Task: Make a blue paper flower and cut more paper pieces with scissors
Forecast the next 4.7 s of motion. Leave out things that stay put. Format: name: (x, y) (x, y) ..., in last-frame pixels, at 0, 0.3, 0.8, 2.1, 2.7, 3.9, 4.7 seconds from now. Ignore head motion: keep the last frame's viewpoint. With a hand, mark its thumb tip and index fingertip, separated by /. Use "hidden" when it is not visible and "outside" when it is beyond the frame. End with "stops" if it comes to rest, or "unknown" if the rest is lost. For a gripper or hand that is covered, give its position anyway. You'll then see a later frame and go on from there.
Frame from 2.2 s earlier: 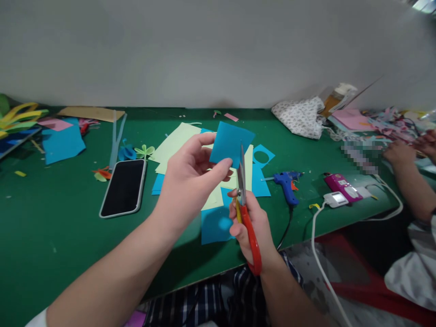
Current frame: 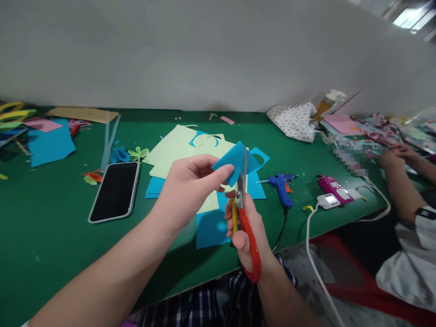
scissors with red and yellow handles: (243, 211) (243, 211) (243, 211) (243, 210) (255, 199) hidden (242, 188)
folded blue paper piece: (234, 162) (234, 162) (231, 161) (220, 158) (215, 152) (223, 161) (205, 185)
left hand: (234, 166)/(234, 174) (233, 166)/(232, 174) (230, 164)/(228, 172) (219, 154)/(216, 159) (221, 157)/(215, 151) (235, 165)/(226, 151) (206, 182)/(208, 174)
right hand: (243, 241)/(226, 196) (238, 227)/(226, 198) (236, 235)/(225, 200) (237, 230)/(227, 204) (252, 196)/(242, 184) unknown

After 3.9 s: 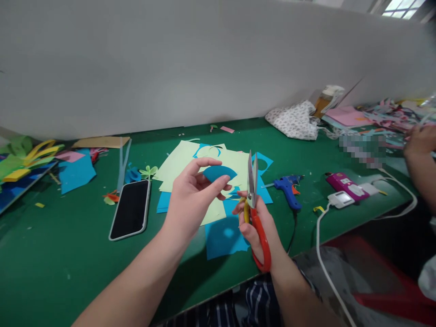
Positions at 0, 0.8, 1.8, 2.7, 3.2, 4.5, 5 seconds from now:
folded blue paper piece: (220, 174) (210, 195) (214, 196) (225, 205) (225, 203) (220, 197) (219, 199)
left hand: (231, 176)/(222, 163) (210, 193)/(211, 185) (213, 194)/(210, 208) (224, 208)/(222, 219) (225, 215)/(222, 200) (216, 197)/(214, 198) (217, 200)/(215, 191)

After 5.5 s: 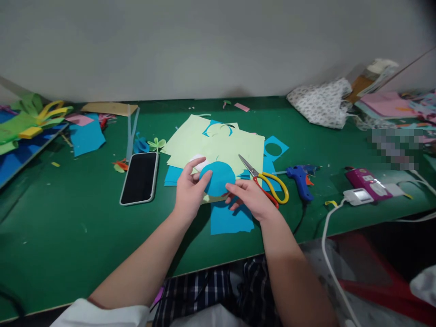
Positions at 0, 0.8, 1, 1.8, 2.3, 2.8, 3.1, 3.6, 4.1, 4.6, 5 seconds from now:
folded blue paper piece: (217, 179) (225, 182) (225, 182) (225, 181) (221, 179) (221, 177) (229, 177) (230, 177) (228, 175) (220, 176) (224, 176)
left hand: (213, 172)/(207, 160) (223, 180)/(222, 168) (217, 174)/(219, 163) (224, 182)/(216, 160) (218, 175)/(216, 168) (217, 175)/(214, 169) (221, 178)/(223, 174) (222, 182)/(225, 168) (222, 182)/(219, 160) (220, 179)/(218, 178) (223, 182)/(221, 182)
right hand: (226, 183)/(226, 191) (236, 173)/(236, 173) (235, 173)/(235, 169) (231, 176)/(230, 177) (235, 184)/(228, 181) (237, 174)/(232, 165) (233, 176)/(237, 161) (235, 175)/(238, 163) (236, 174)/(235, 169) (232, 174)/(227, 175) (230, 178)/(231, 175)

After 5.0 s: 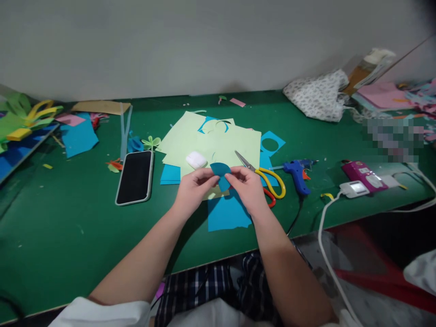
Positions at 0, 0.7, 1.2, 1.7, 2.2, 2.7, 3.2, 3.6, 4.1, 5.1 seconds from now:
folded blue paper piece: (220, 173) (222, 182) (221, 179) (222, 179) (219, 174) (223, 172) stops
left hand: (219, 178)/(217, 179) (215, 178)/(217, 178) (219, 177)/(219, 171) (219, 178)/(219, 172) (214, 175)/(214, 173) (218, 176)/(217, 177) (217, 176)/(214, 177) (215, 175)/(214, 175) (159, 163)/(148, 150) (149, 200)/(125, 186)

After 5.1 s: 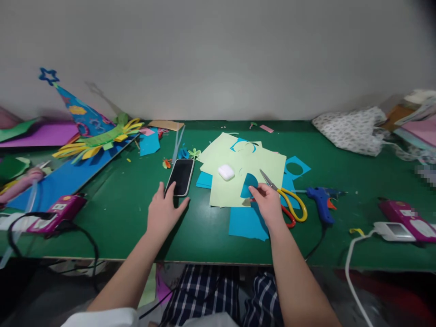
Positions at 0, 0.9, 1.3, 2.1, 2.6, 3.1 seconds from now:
folded blue paper piece: (249, 184) (248, 185) (248, 185) (248, 185) (257, 202) (273, 232)
left hand: (187, 196)/(174, 181) (191, 182)/(177, 169) (182, 205)/(173, 189) (181, 202)/(171, 186) unknown

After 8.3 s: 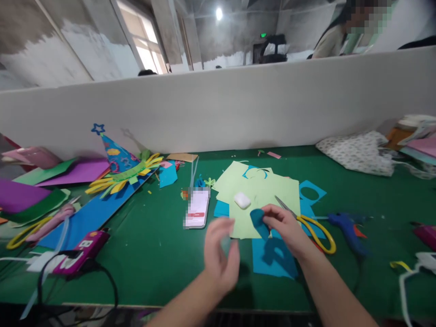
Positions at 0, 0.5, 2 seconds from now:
left hand: (239, 229)/(239, 215) (259, 220)/(260, 219) (256, 219)/(256, 217)

